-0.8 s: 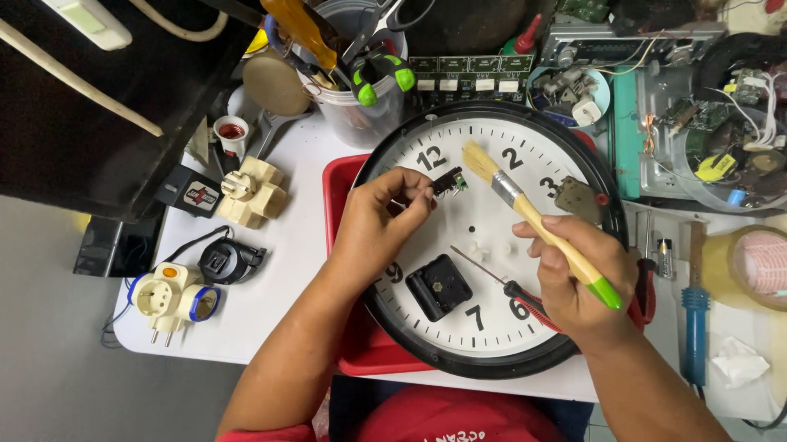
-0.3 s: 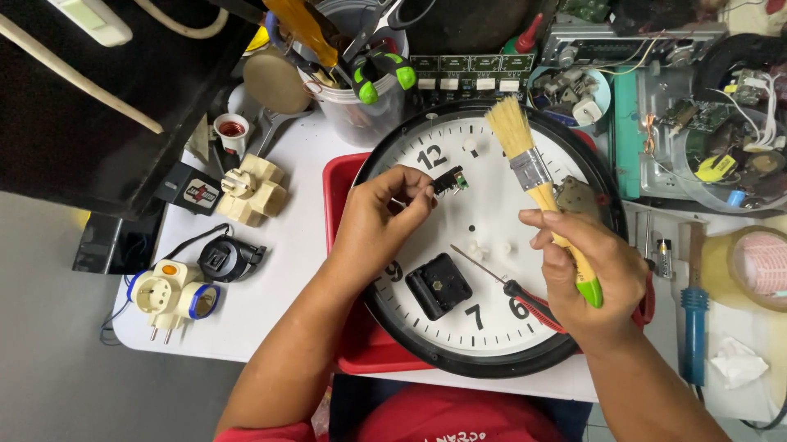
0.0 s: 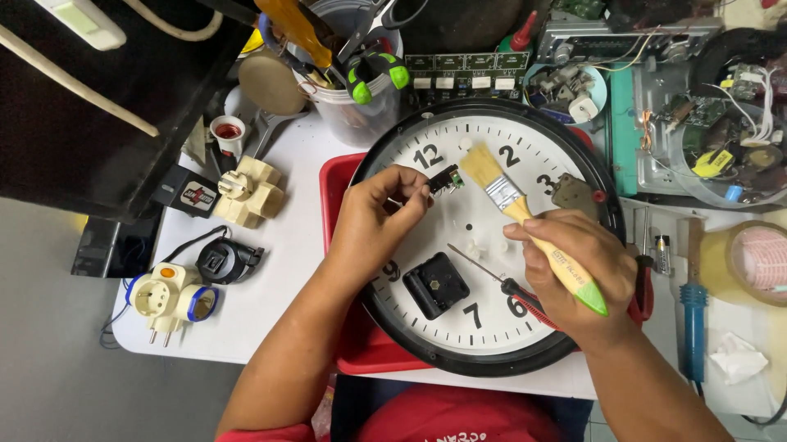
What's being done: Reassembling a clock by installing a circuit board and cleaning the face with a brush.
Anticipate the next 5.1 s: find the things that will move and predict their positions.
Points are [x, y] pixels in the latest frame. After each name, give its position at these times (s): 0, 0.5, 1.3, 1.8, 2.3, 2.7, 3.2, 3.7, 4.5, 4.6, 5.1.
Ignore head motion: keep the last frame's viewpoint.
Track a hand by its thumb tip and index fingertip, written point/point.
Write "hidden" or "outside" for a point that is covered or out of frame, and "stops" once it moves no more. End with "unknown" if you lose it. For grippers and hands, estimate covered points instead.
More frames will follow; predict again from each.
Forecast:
wooden paintbrush with green-tipped handle: [532, 230] [526, 228] [517, 240] [514, 240] [513, 240] [562, 222] [519, 243] [524, 233] stops
right hand: [527, 251]/[530, 227] [521, 248]/[516, 228] [515, 253]/[503, 235] [511, 253]/[499, 234] [510, 249]/[495, 235] [569, 238]/[568, 216] [511, 253]/[506, 232] [525, 241]/[514, 222] [524, 241]/[507, 226] [522, 240]/[512, 224] [526, 238]/[514, 219]

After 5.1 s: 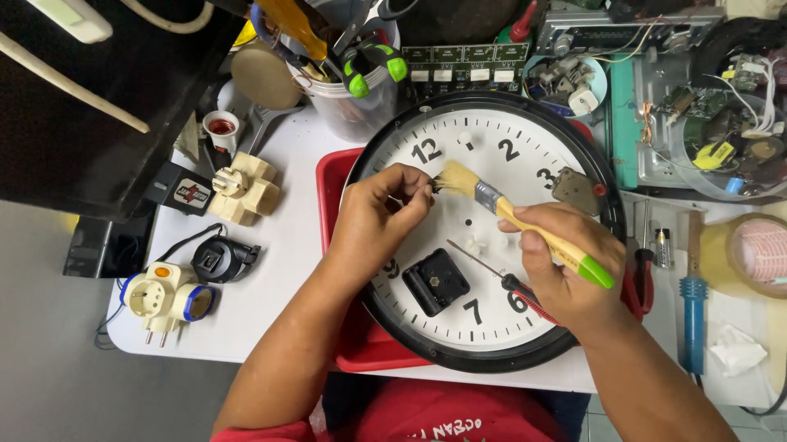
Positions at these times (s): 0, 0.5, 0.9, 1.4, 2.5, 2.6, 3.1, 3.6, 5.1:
wooden paintbrush with green-tipped handle: [526, 226] [580, 214] [561, 232] [555, 236] [534, 230] [519, 242] [535, 223] [518, 244] [531, 227]
right hand: [527, 234]/[515, 214] [588, 236]/[586, 207] [566, 248]/[561, 216] [559, 252]/[558, 224] [537, 238]/[526, 221] [518, 251]/[505, 234] [548, 244]/[551, 221] [544, 276]/[537, 249] [560, 253]/[560, 226]

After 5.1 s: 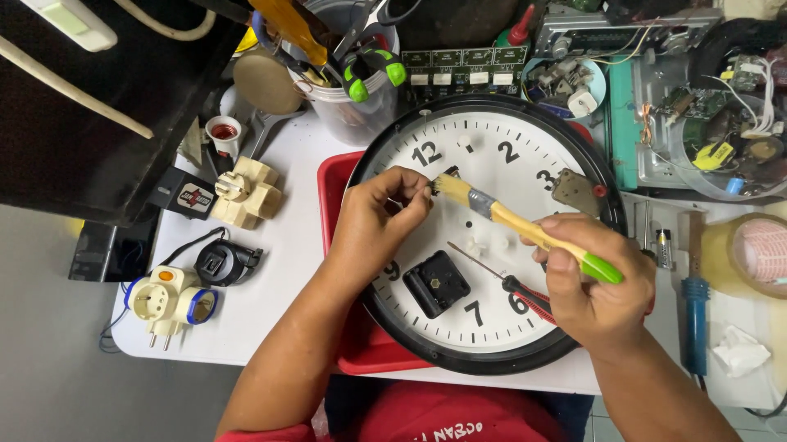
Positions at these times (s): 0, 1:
wooden paintbrush with green-tipped handle: [529, 230] [566, 222]
right hand: [558, 255]/[558, 228] [606, 263]/[609, 228]

